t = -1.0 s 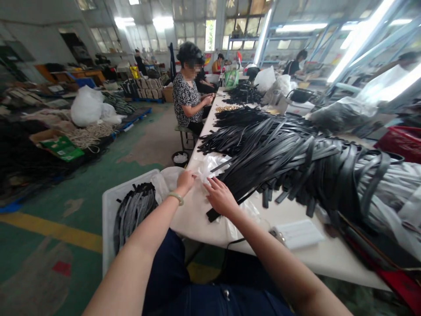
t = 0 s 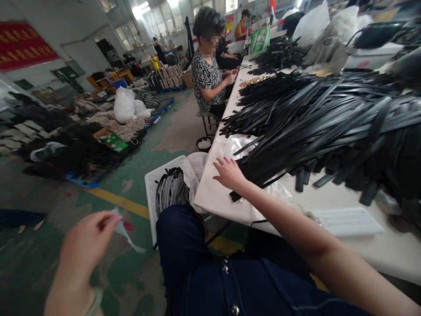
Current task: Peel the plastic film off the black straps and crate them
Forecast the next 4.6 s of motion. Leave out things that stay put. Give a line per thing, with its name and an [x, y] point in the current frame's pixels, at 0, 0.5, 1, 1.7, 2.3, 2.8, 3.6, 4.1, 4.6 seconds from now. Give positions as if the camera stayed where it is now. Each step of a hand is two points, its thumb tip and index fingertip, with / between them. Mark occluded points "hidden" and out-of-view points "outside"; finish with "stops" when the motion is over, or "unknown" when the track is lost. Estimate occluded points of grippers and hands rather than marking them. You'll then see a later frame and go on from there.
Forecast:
clear plastic sleeve: [126, 235] [206, 230] [225, 232] [234, 228] [230, 222] [226, 217] [224, 222] [222, 201] [225, 199]
left hand: [140, 215]/[138, 218] [218, 196]/[217, 180] [223, 203]/[223, 184] [233, 199]/[231, 198] [230, 192]/[223, 195] [228, 191]/[228, 194] [231, 204]/[224, 196] [217, 211]/[216, 219] [172, 203]/[179, 202]
right hand: [212, 181]/[211, 164] [219, 199]/[215, 206] [223, 206]/[226, 206] [230, 205]/[234, 204] [225, 204]/[231, 208] [224, 203]/[231, 209] [224, 205]/[228, 211] [247, 185]/[257, 190] [298, 173]/[306, 178]

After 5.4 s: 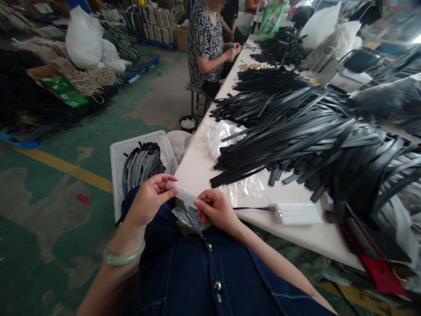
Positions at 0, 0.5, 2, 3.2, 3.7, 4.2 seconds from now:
clear plastic sleeve: [187, 202] [192, 200] [197, 193] [199, 208] [198, 201] [193, 180]
left hand: [181, 190]/[176, 181] [191, 196]/[193, 184] [198, 186]/[190, 176] [203, 192]/[201, 187] [198, 189]/[195, 192] [192, 179]/[192, 183]
right hand: [195, 202]/[198, 207] [190, 211]/[193, 207] [204, 192]/[199, 188] [194, 202]/[198, 201] [197, 196]/[197, 198] [234, 169]/[236, 181]

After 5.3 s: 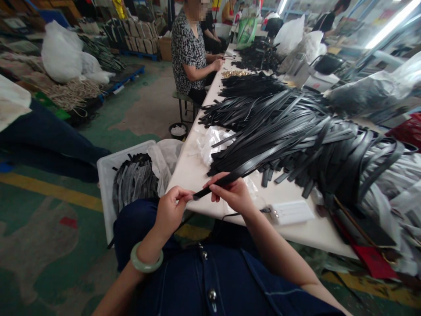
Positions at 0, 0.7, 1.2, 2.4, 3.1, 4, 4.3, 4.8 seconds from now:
clear plastic sleeve: [189, 202] [196, 205] [205, 212] [199, 215] [230, 238] [272, 200] [199, 230] [188, 230]
black strap: [247, 167] [254, 169] [266, 170] [271, 203] [245, 236] [295, 197] [202, 229] [192, 230]
left hand: [191, 195]/[192, 196] [203, 193]/[201, 196] [225, 195]/[219, 198] [208, 203]/[207, 207] [238, 230]/[233, 235] [199, 230]/[200, 232] [183, 223]/[185, 223] [176, 226]/[176, 227]
right hand: [210, 188]/[208, 187] [230, 175]/[218, 173] [233, 179]/[218, 177] [274, 190]/[250, 186] [241, 232]/[246, 239] unknown

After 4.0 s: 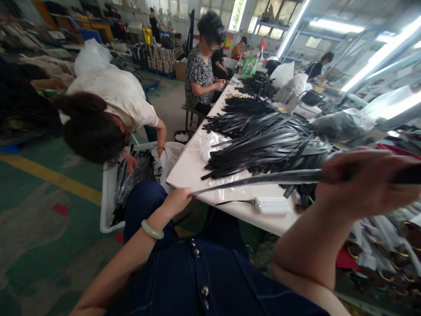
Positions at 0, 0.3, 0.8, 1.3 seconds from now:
clear plastic sleeve: [253, 181] [195, 196] [186, 195] [188, 194]
black strap: [270, 178] [197, 195] [189, 195] [195, 195]
left hand: [194, 201]/[194, 205] [183, 188]/[184, 190] [178, 190]/[177, 193] [175, 191]/[174, 194]

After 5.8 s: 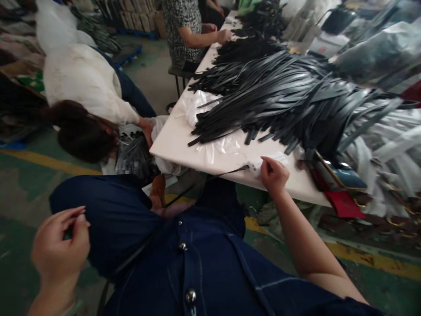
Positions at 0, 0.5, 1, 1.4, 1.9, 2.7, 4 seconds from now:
right hand: [266, 163]/[262, 159] [267, 162]/[263, 159] [264, 160]/[261, 156] [180, 147]/[175, 143] [140, 158]/[143, 156] [136, 156]/[139, 156] [137, 157]/[140, 158]

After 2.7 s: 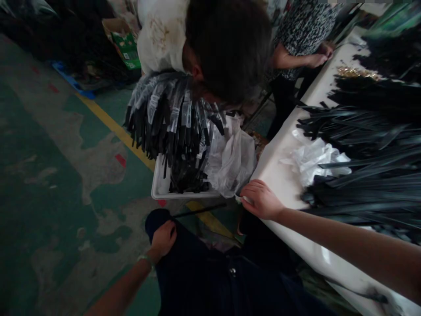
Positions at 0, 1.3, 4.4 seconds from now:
left hand: [176, 230]/[176, 231] [176, 231]/[177, 231] [226, 253]/[225, 243]
right hand: [243, 199]/[242, 198] [245, 204]/[244, 203] outside/[401, 280]

